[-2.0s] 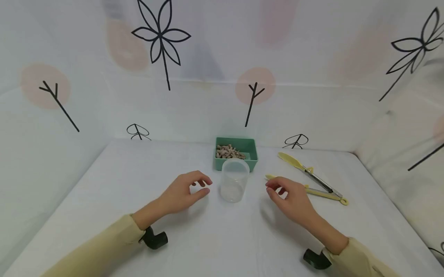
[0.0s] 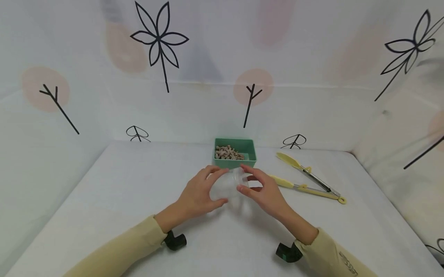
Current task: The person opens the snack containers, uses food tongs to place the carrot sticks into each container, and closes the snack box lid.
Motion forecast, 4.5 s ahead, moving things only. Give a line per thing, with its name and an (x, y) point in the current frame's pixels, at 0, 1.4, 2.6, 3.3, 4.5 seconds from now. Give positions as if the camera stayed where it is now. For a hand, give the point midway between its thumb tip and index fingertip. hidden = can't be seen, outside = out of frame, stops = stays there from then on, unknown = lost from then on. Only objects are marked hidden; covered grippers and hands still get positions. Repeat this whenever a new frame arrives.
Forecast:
right hand: (245, 177) (245, 184) (244, 183) (245, 184) (248, 188)

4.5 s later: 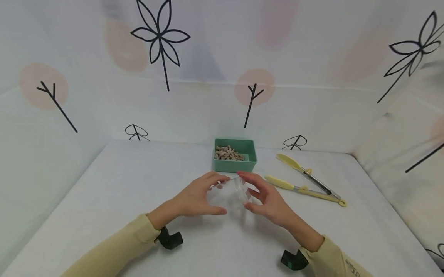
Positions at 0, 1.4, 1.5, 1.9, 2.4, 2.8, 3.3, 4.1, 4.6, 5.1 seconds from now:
clear plastic cup: (225, 195) (216, 193) (215, 193) (211, 194) stops
clear round lid: (242, 190) (269, 201) (274, 204) (281, 205) stops
left hand: (235, 196) (223, 187) (223, 187) (219, 188) (219, 192) (218, 187) stops
right hand: (248, 190) (272, 199) (276, 200) (282, 204) (281, 206) (294, 194) (313, 175) (309, 179) (310, 182) (313, 176)

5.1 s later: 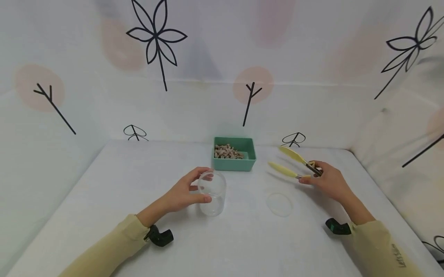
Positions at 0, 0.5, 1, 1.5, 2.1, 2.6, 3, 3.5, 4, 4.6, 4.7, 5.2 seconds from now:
clear plastic cup: (212, 193) (210, 190) (208, 186) (208, 186) (208, 186) (208, 182) (210, 180) stops
yellow food tongs: (309, 172) (300, 162) (280, 149) (264, 149) (262, 151) (261, 151) (259, 151) (260, 152) (264, 145) (264, 142) stops
bunch of brownish snack sticks: hidden hidden hidden hidden hidden hidden hidden (225, 153) (229, 144) (228, 141) stops
right hand: (312, 173) (302, 161) (281, 149) (264, 146) (264, 151) (263, 151) (260, 151) (263, 151) (268, 145) (268, 142) stops

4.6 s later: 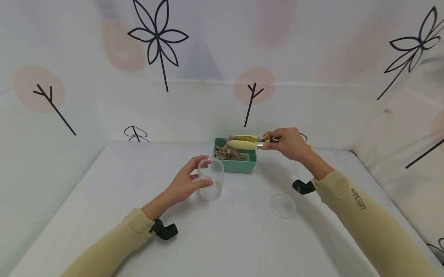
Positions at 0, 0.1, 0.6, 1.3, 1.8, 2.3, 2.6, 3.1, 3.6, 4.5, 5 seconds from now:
yellow food tongs: (266, 143) (267, 142) (268, 140) (260, 139) (253, 159) (253, 161) (252, 160) (255, 157) (266, 151) (259, 151) (259, 150)
bunch of brownish snack sticks: (230, 142) (230, 141) (231, 139) (216, 138) (211, 162) (212, 166) (210, 184) (212, 190) stops
right hand: (270, 143) (270, 143) (272, 141) (265, 139) (257, 159) (255, 161) (255, 161) (258, 156) (270, 148) (259, 149) (262, 149)

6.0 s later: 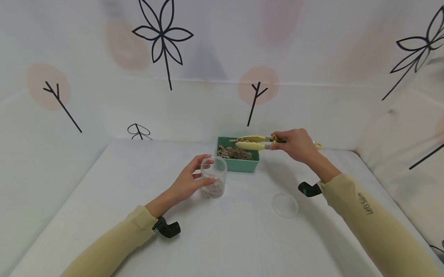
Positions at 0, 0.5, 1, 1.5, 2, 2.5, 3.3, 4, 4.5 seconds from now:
yellow food tongs: (274, 143) (273, 141) (272, 142) (267, 138) (254, 150) (251, 150) (238, 145) (242, 144) (258, 140)
bunch of brownish snack sticks: (240, 141) (239, 138) (238, 139) (227, 137) (216, 155) (215, 162) (211, 167) hidden hidden
right hand: (278, 143) (278, 140) (276, 140) (272, 138) (258, 148) (254, 154) (235, 154) (243, 152) (260, 140)

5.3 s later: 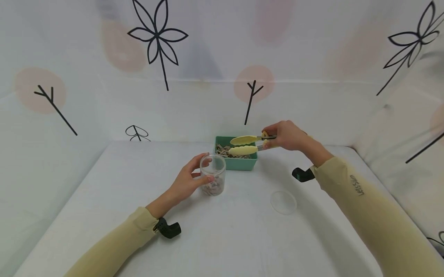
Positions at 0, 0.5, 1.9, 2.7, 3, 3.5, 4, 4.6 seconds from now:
yellow food tongs: (265, 143) (261, 147) (263, 145) (268, 145) (269, 141) (257, 145) (253, 150) (253, 151)
bunch of brownish snack sticks: hidden hidden (228, 146) (232, 145) (230, 141) (212, 152) (209, 161) hidden
right hand: (269, 140) (261, 145) (266, 143) (273, 143) (273, 140) (261, 143) (256, 149) (257, 148)

